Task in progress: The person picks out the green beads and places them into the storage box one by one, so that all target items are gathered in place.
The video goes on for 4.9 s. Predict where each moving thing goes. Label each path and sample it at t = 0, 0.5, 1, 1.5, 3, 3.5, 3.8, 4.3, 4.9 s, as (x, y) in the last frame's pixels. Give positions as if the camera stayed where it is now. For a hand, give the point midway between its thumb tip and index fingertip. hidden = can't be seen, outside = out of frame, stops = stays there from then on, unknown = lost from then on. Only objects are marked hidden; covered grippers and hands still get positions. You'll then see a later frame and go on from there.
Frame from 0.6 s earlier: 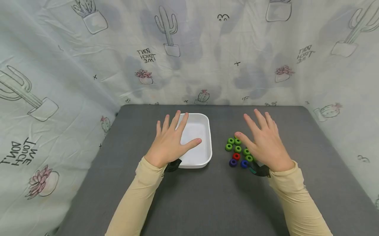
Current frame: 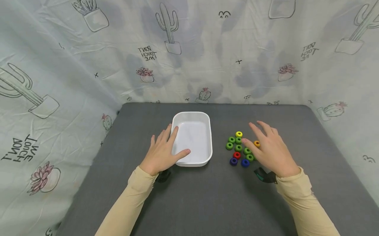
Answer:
green bead: hidden hidden (257, 155) (257, 155) (257, 155) (251, 149) (237, 144) (214, 136) (196, 125)
left hand: (181, 139) (180, 144) stops
right hand: (246, 133) (246, 142) (251, 150) (254, 154) (255, 156) (249, 150) (234, 146) (211, 137) (193, 127)

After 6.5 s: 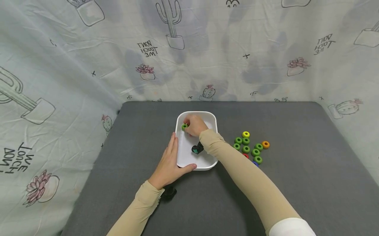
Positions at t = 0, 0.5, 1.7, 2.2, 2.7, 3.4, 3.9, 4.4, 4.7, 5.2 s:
right hand: (183, 127) (183, 126) (188, 123) (198, 129) (219, 137) (244, 145) (253, 149) (255, 151) stops

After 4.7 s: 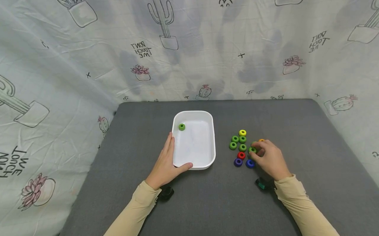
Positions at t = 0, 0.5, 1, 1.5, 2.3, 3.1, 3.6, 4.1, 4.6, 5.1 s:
green bead: (252, 151) (252, 151) (252, 150) (251, 147) (233, 141) (208, 130) (197, 125) (189, 122) (188, 123) (187, 125)
right hand: (250, 151) (249, 152) (250, 151) (249, 148) (232, 143) (206, 132) (194, 126) (186, 122) (186, 123) (185, 125)

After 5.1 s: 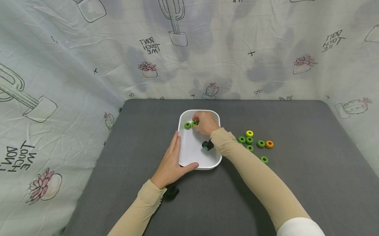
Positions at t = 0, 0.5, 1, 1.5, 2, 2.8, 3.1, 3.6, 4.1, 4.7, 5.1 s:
right hand: (192, 124) (192, 124) (192, 124) (193, 121) (194, 120) (213, 128) (222, 135) (239, 144) (253, 147) (264, 155) (261, 161)

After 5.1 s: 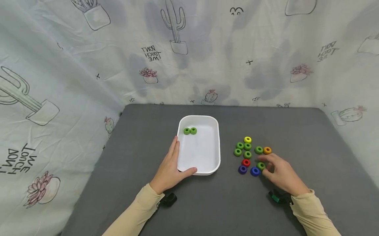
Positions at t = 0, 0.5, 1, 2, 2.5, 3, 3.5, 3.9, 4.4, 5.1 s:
green bead: (261, 166) (261, 165) (261, 161) (252, 159) (236, 153) (220, 146) (206, 138) (198, 132) (191, 131) (187, 133)
right hand: (260, 166) (258, 166) (260, 163) (249, 161) (232, 156) (217, 149) (202, 140) (194, 134) (187, 132) (184, 135)

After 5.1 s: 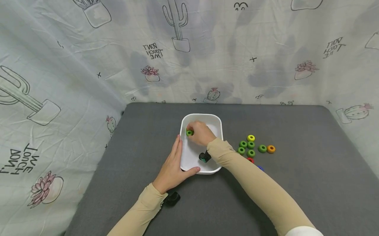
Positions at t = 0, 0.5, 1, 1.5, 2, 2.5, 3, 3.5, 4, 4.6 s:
right hand: (186, 134) (186, 134) (188, 129) (192, 129) (199, 135) (209, 142) (223, 145) (239, 147) (254, 147) (260, 147)

